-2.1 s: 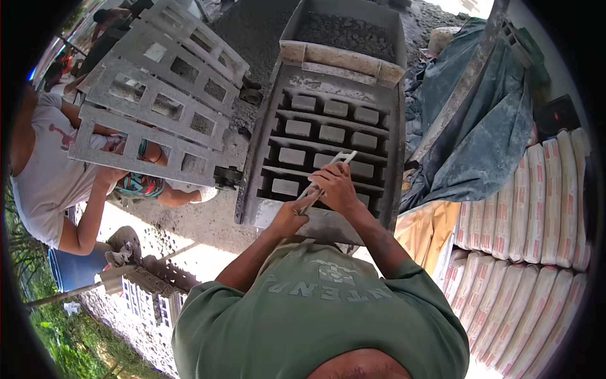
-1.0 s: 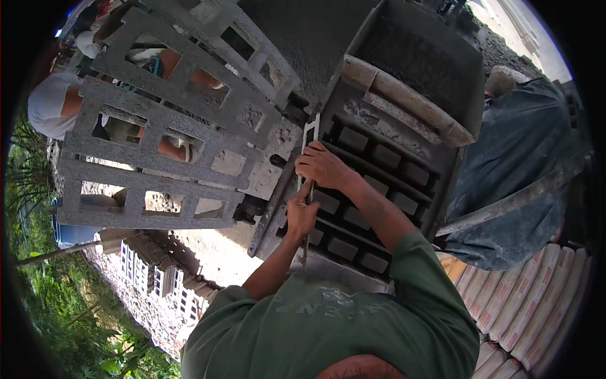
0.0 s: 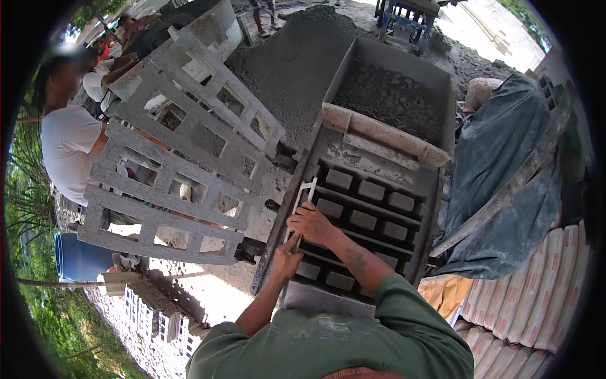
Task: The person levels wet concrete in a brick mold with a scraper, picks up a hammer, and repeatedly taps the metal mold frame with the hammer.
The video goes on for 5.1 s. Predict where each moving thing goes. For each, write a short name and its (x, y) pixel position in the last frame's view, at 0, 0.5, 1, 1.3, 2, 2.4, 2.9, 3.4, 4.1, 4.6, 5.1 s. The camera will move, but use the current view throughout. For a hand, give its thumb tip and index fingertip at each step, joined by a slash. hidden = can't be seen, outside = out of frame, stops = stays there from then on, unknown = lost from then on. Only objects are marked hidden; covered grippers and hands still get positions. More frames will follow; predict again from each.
metal frame scraper: (302, 213) (354, 211) (372, 296) (354, 310) (292, 333) outside outside (215, 365) (164, 332) stops
left hand: (299, 254)/(296, 232) (345, 242)/(355, 221) (340, 321)/(362, 311) (312, 355)/(331, 346) (276, 367)/(278, 355) outside outside (208, 376)/(210, 375) (207, 355)/(209, 349) (200, 352)/(200, 347) (213, 348)/(212, 343)
right hand: (296, 229)/(295, 228) (354, 219)/(352, 217) (360, 310)/(364, 303) (354, 360)/(375, 363) (334, 357)/(333, 355) (309, 361)/(315, 363) (271, 355)/(278, 353) (259, 348)/(267, 344) (215, 347)/(220, 343) outside unknown

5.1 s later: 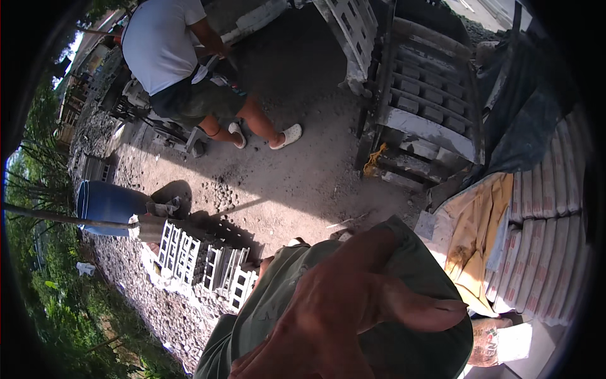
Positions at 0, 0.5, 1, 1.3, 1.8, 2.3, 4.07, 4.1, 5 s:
left hand: (286, 261)/(284, 258) (297, 235)/(295, 231) (286, 230)/(286, 229) (271, 234)/(271, 233) (254, 228)/(254, 227) (274, 190)/(274, 191) (352, 120)/(354, 120) (352, 121)/(354, 122) (339, 132)/(336, 137)
right hand: (459, 296)/outside (503, 264)/(437, 332) (432, 265)/outside (229, 104)/(185, 150) (315, 210)/(314, 212) (326, 217)/(324, 219) (491, 162)/(485, 164) (487, 160)/(482, 163) (479, 159)/(470, 165)

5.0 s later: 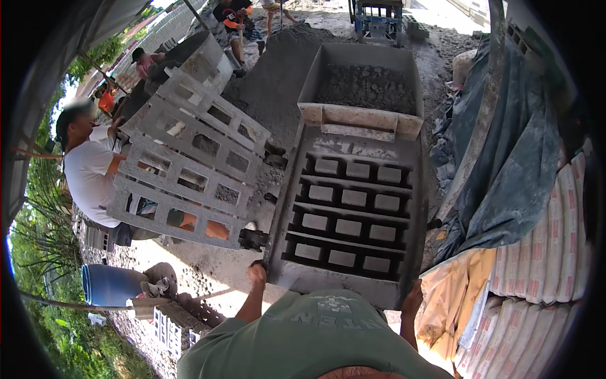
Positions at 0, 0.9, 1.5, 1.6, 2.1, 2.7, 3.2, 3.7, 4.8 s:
sliding metal hopper box of concrete mix: (363, 90) (363, 90) (363, 90) (363, 90) (368, 90) (368, 95) (370, 89) (370, 82) (183, 305)
left hand: (256, 264)/(258, 263) (256, 260)/(264, 261) (293, 290)/(291, 288) (305, 265)/(304, 265) (368, 141)/(374, 128) (375, 151)/(374, 147) (372, 135)/(372, 131) (372, 128)/(374, 124) (189, 347)/(185, 328)
right hand: (418, 280)/(412, 280) (419, 278)/(410, 279) (476, 81)/(493, 85) (471, 87)/(483, 93) (477, 90)/(489, 98) (482, 93)/(495, 100) (477, 92)/(489, 100) (479, 91)/(491, 97) (231, 295)/(229, 290)

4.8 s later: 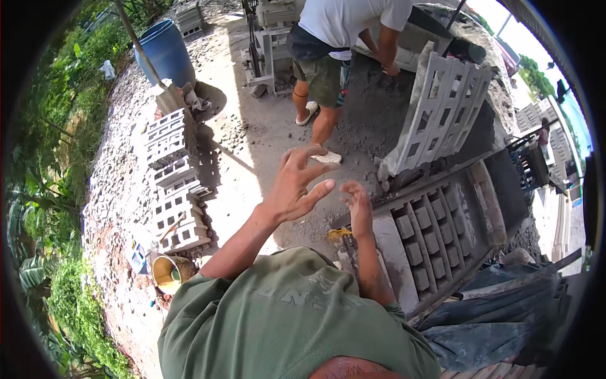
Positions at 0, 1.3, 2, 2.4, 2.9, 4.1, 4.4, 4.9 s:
left hand: (331, 186)/(333, 167) (187, 179)/(187, 181) (190, 144)/(192, 145) (208, 117)/(203, 124) (215, 147)/(213, 147) (222, 180)/(226, 182) (220, 176)/(223, 179) (216, 179)/(219, 182)
right hand: (365, 191)/(351, 184) (240, 130)/(243, 131) (276, 165)/(280, 172) (239, 166)/(241, 168) (245, 189)/(244, 192) (238, 242)/(238, 241) (161, 178)/(165, 152) (87, 176)/(63, 149)

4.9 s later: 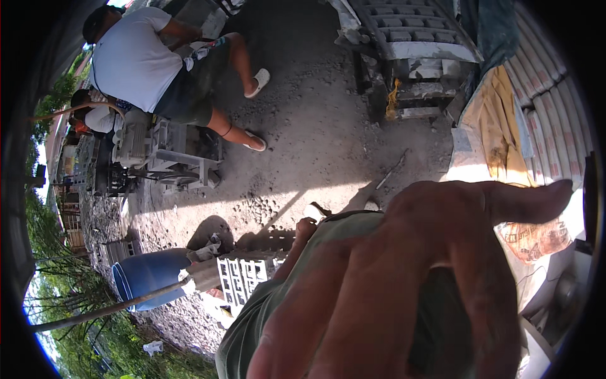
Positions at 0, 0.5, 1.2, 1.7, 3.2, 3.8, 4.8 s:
left hand: (312, 224)/(315, 222) (314, 217)/(316, 217) (310, 217)/(312, 217) (307, 223)/(308, 223) (319, 199)/(315, 201) (374, 157)/(373, 158) (356, 200)/(354, 203)
right hand: (550, 174)/(491, 354) (356, 225)/(346, 216) (463, 280)/(409, 289) (400, 361)/(376, 360) (394, 235)/(397, 237) (403, 180)/(404, 184) (424, 186)/(423, 187)

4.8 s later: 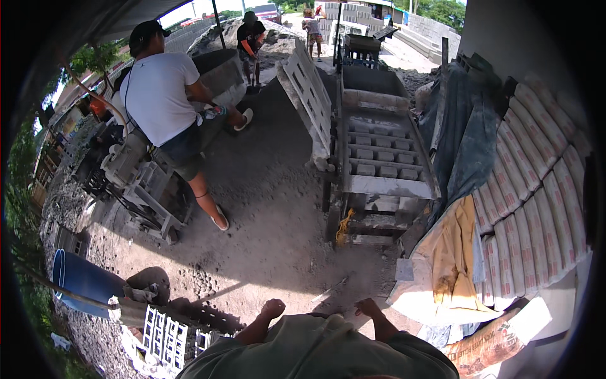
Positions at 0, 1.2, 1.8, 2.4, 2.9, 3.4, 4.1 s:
left hand: (284, 305)/(282, 307) (322, 297)/(321, 286) (359, 309)/(356, 304) (281, 321)/(271, 304) (263, 339)/(246, 325) (279, 314)/(275, 308) (289, 314)/(289, 310)
right hand: (355, 307)/(355, 308) (314, 293)/(301, 279) (345, 298)/(329, 302) (429, 68)/(426, 49) (394, 46)/(390, 24) (377, 161)/(372, 144) (383, 328)/(384, 323)

